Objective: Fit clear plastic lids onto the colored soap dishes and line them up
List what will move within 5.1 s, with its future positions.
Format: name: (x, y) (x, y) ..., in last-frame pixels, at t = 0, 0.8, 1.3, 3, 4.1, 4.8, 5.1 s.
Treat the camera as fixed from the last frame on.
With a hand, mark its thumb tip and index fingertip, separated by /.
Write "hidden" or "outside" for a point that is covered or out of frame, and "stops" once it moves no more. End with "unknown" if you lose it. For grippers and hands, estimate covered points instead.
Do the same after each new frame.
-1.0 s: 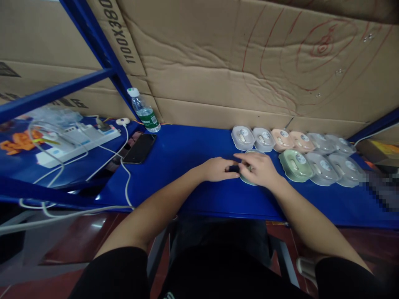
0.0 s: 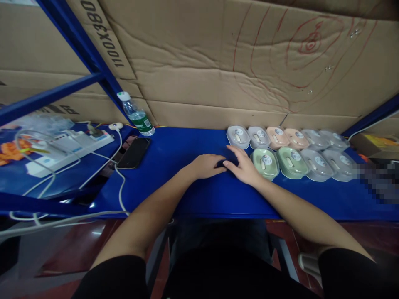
clear plastic lid: (238, 135) (235, 135) (229, 148) (204, 124) hidden (169, 134) (169, 134)
gray slotted soap dish tray: (238, 138) (235, 138) (230, 152) (227, 155) (227, 155) (218, 156) (218, 155)
left hand: (226, 169)/(225, 163) (220, 164)/(216, 152) (222, 157)/(213, 141) (195, 132)/(194, 129) unknown
right hand: (224, 163)/(224, 147) (232, 153)/(240, 135) (222, 164)/(228, 143) (355, 127)/(395, 117) (286, 126)/(303, 104) (220, 171)/(213, 158) (219, 167)/(213, 166)

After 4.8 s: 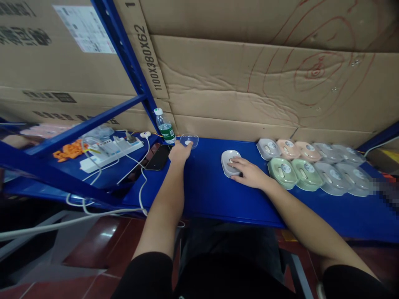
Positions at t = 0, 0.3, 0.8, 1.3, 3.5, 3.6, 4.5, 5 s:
gray slotted soap dish tray: (231, 163) (231, 162) (229, 160) (230, 158) (238, 151) (239, 151) (205, 146) (208, 146)
cream soap dish base: hidden hidden hidden hidden (238, 166) (238, 166) (234, 157) (233, 157)
left hand: (191, 142)/(180, 142) (195, 141)/(186, 139) (194, 146)/(193, 142) (226, 154)/(223, 148) (225, 151)/(225, 142) (224, 149)/(224, 144) (200, 148)/(195, 149) (206, 146)/(199, 147)
right hand: (232, 177)/(227, 165) (232, 173)/(226, 171) (232, 169)/(228, 169) (232, 171)/(231, 158) (260, 151)/(241, 150) unknown

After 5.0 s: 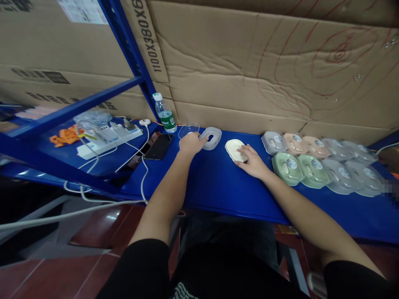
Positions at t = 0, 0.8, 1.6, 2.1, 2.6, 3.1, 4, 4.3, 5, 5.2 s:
gray slotted soap dish tray: (210, 138) (210, 138) (205, 134) (201, 134) (201, 134) (200, 131) (208, 134) stops
cream soap dish base: (236, 150) (232, 145) (229, 144) (221, 139) (220, 137) (219, 138) (225, 138) stops
clear plastic lid: (274, 141) (274, 141) (274, 141) (274, 141) (272, 139) (255, 144) (251, 144) (246, 144) stops
gray slotted soap dish tray: (274, 144) (274, 144) (274, 144) (274, 144) (272, 142) (254, 146) (250, 146) (246, 147) stops
left hand: (208, 138)/(200, 138) (215, 152)/(204, 134) (214, 147)/(204, 132) (223, 149)/(225, 145) (216, 147)/(219, 143) (221, 143)/(215, 135) (217, 144)/(208, 137) (217, 139)/(203, 129) (208, 134)/(198, 132) (207, 133)/(197, 132)
right hand: (236, 163)/(236, 152) (239, 156)/(240, 151) (237, 157)/(237, 150) (233, 163)/(232, 153) (251, 151)/(259, 140) (246, 153)/(249, 140) (242, 156)/(244, 144) (241, 156)/(241, 145) stops

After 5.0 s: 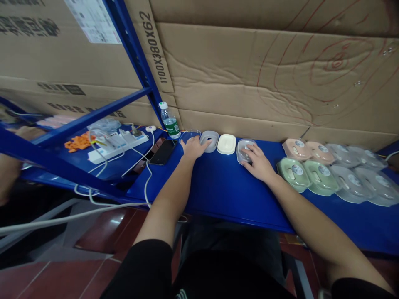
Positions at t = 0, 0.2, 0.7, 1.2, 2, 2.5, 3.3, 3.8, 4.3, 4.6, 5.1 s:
clear plastic lid: (246, 149) (246, 150) (247, 152) (253, 153) (189, 133) (189, 137) stops
left hand: (210, 140)/(201, 138) (209, 138)/(200, 137) (233, 154)/(226, 140) (242, 162)/(245, 145) (194, 135)/(190, 140) (196, 139)/(187, 139) (197, 140)/(186, 138) (196, 141)/(184, 134) (196, 142)/(185, 135) (196, 142)/(185, 134) (214, 137)/(203, 127)
right hand: (242, 162)/(241, 151) (242, 163)/(241, 152) (243, 160)/(249, 143) (274, 144)/(260, 147) (244, 158)/(248, 147) (239, 164)/(245, 152) (240, 165)/(245, 153) (240, 165)/(245, 153) (242, 163)/(245, 153) (242, 164)/(245, 153) (245, 155)/(245, 151)

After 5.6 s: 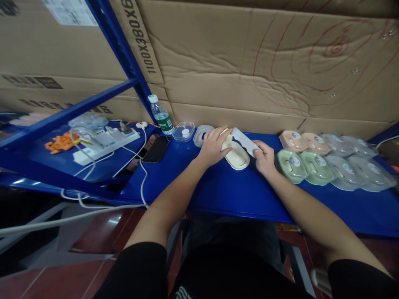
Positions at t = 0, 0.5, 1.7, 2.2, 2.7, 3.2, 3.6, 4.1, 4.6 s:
gray slotted soap dish tray: (246, 142) (252, 144) (205, 131) stops
cream soap dish base: (237, 156) (237, 156) (234, 151) (237, 146) (239, 144) (236, 139) (227, 132) (221, 137) (220, 135)
left hand: (234, 149)/(231, 131) (237, 156)/(242, 143) (211, 140)/(205, 140) (211, 138)/(204, 138) (211, 139)/(205, 141) (211, 142)/(204, 138) (210, 140)/(201, 130) stops
right hand: (255, 149)/(246, 147) (278, 133)/(252, 134) (233, 166)/(233, 150) (235, 158)/(236, 145) (236, 156)/(237, 145) (236, 152)/(238, 142) (226, 140)/(229, 133) (220, 148)/(224, 134) (223, 145)/(225, 141)

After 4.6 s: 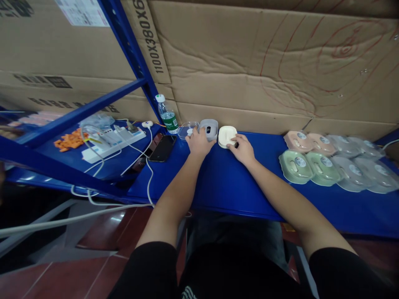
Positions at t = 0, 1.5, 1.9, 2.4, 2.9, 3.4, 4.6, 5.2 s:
left hand: (215, 141)/(204, 129) (219, 144)/(213, 131) (219, 144)/(213, 131) (218, 145)/(211, 131) (214, 144)/(211, 131) (215, 144)/(210, 131) (219, 144)/(210, 128) (230, 146)/(223, 129)
right hand: (228, 145)/(230, 141) (227, 147)/(230, 137) (229, 146)/(231, 135) (229, 147)/(230, 134) (231, 146)/(231, 132) (229, 148)/(232, 133) (238, 143)/(244, 129) (257, 156)/(262, 136)

